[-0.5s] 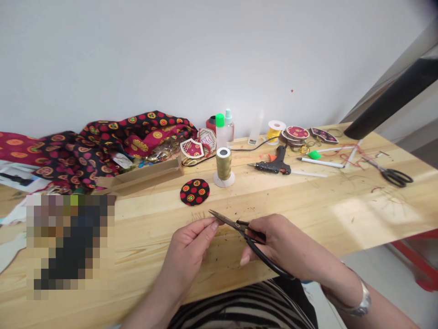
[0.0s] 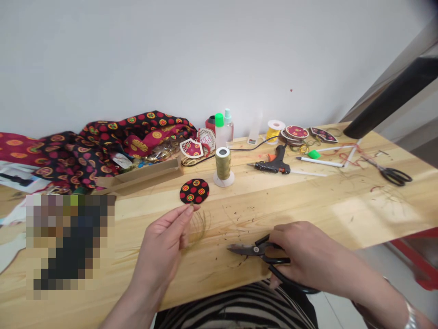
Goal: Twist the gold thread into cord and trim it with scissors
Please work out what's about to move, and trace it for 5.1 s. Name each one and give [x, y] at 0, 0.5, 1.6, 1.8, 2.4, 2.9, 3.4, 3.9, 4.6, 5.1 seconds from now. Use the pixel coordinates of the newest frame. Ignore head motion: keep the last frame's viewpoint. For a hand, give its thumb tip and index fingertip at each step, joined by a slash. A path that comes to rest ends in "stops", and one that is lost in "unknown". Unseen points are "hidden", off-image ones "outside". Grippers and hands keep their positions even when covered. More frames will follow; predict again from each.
large black-handled scissors: [271, 257] [316, 212] [326, 217] stops
bundle of gold thread: [198, 224] [203, 228] [224, 223] [224, 221] [224, 233] [216, 231] [213, 229] [223, 227] [221, 227] [212, 230]
left hand: [194, 208]/[197, 205] [204, 216]/[208, 214] [217, 226]/[230, 228] [214, 225]/[230, 224] [226, 232]/[226, 244] [214, 221]/[215, 240] [213, 220]/[227, 238] [226, 228]/[226, 238] [221, 230]/[224, 234] [214, 222]/[219, 222]
right hand: [273, 269]/[277, 260] [322, 212]/[313, 210] [228, 218]/[230, 228] [228, 217]/[231, 226] [226, 241]/[216, 210] [226, 236]/[213, 234] [230, 229]/[220, 231] [231, 225]/[227, 227] [252, 199]/[249, 203] [251, 221]/[252, 226]

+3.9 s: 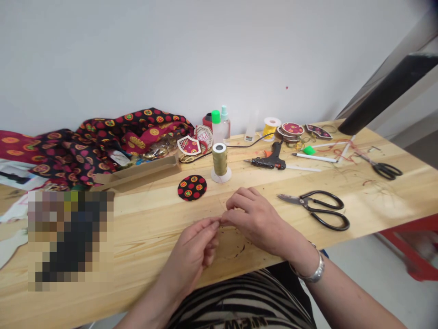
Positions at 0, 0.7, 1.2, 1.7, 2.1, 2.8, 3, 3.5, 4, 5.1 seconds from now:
bundle of gold thread: [220, 220] [218, 221] [209, 224] [210, 221] [213, 212] [213, 189] [210, 183] [207, 185] [209, 188] [184, 177]
left hand: [222, 220]/[222, 231] [217, 223]/[221, 227] [211, 216]/[215, 216] [211, 211]/[218, 213] [215, 205]/[222, 203] [216, 189]/[219, 194] [212, 182]/[215, 184] [209, 185]/[213, 190] [211, 189]/[217, 195] [181, 157]/[188, 163]
right hand: [227, 218]/[223, 220] [247, 193]/[245, 198] [247, 214]/[248, 219] [242, 214]/[243, 220] [237, 211]/[235, 218] [222, 183]/[222, 190] [223, 176]/[220, 181] [212, 184]/[213, 185] [212, 180]/[211, 187] [200, 132]/[211, 124]

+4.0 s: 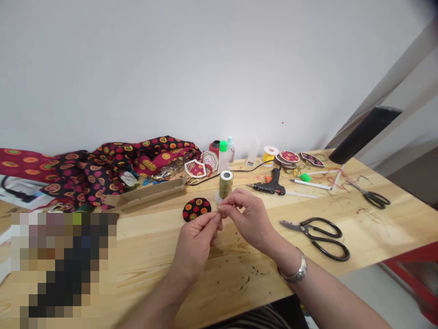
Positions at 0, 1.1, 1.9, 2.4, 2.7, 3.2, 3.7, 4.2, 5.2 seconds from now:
bundle of gold thread: [219, 214] [202, 205] [180, 253] [180, 254] [207, 236] [228, 228] [230, 233] [230, 235] [220, 231]
left hand: [222, 215]/[226, 221] [201, 187]/[206, 192] [180, 227]/[181, 233] [182, 226]/[182, 231] [211, 224]/[215, 234] [230, 230]/[233, 249] [235, 234]/[235, 254] [236, 235]/[238, 245] [221, 231]/[227, 227]
right hand: [222, 206]/[221, 213] [214, 163]/[222, 155] unknown

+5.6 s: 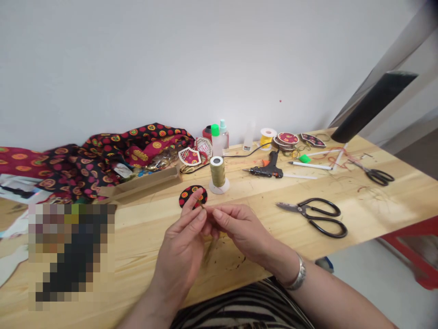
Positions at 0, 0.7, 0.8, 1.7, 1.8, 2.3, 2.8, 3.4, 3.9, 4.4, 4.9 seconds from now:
large black-handled scissors: [313, 215] [313, 215] [313, 215] [313, 215] [313, 215] [313, 215] [313, 215] [313, 215] [313, 215] [309, 212] [277, 235]
bundle of gold thread: [205, 212] [203, 218] [203, 218] [204, 218] [206, 217] [211, 211] [221, 217] [216, 223] [222, 227] [221, 225] [210, 236]
left hand: [205, 212]/[206, 210] [203, 208]/[201, 211] [204, 208]/[201, 210] [188, 204]/[183, 207] [185, 203]/[180, 206] [182, 210]/[180, 200] [223, 229]/[231, 205] [220, 235]/[232, 222] [221, 229]/[221, 249] [220, 225]/[223, 226] [214, 221]/[216, 221]
right hand: [211, 212]/[200, 227] [213, 225]/[214, 242] [214, 228]/[217, 245] [225, 221]/[222, 231] [228, 218]/[225, 228] [235, 215]/[236, 228] [228, 224]/[230, 241] [230, 226]/[224, 238] [266, 203]/[263, 200] [325, 218]/[314, 206] [283, 247]/[278, 240]

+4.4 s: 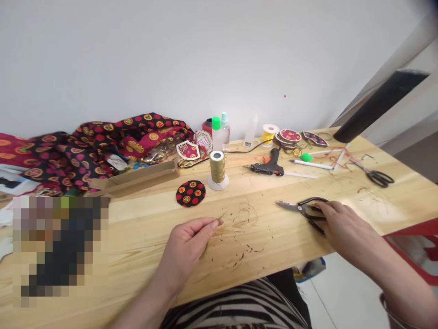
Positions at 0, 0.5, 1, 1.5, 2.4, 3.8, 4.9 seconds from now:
large black-handled scissors: [309, 211] [280, 236] [253, 259] [251, 249] [252, 252] hidden [300, 214]
bundle of gold thread: [219, 222] [207, 233] [202, 229] [207, 234] [210, 231] [196, 234] [206, 233]
left hand: [219, 222]/[221, 223] [212, 218]/[214, 218] [198, 212]/[202, 209] [211, 221]/[212, 217] [214, 223]/[217, 221] [188, 207]/[190, 206] [202, 207]/[204, 206]
right hand: [324, 218]/[313, 205] [283, 247]/[278, 239] [263, 257]/[242, 281] [256, 245]/[234, 266] [251, 252]/[240, 263] unknown

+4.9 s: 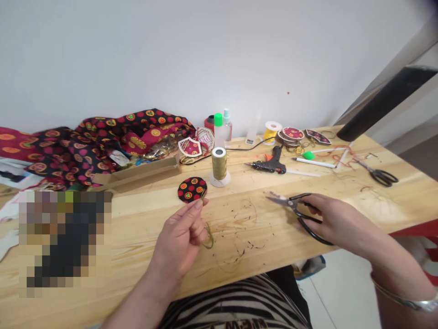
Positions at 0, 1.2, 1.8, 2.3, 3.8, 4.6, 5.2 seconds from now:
large black-handled scissors: [301, 212] [309, 201] stops
bundle of gold thread: [207, 228] [203, 224] [203, 233] [206, 227] [215, 225] [211, 230] [218, 225]
left hand: [203, 203]/[206, 202] [200, 205]/[206, 206] [202, 205]/[206, 206] [206, 210]/[209, 210] [218, 222]/[219, 232] [213, 209]/[221, 212] [222, 219]/[224, 228]
right hand: [301, 217]/[298, 208] [238, 204]/[239, 212] [237, 228]/[239, 236] [236, 203]/[235, 209] [224, 211]/[228, 218] [217, 249]/[217, 253] [224, 216]/[222, 216]

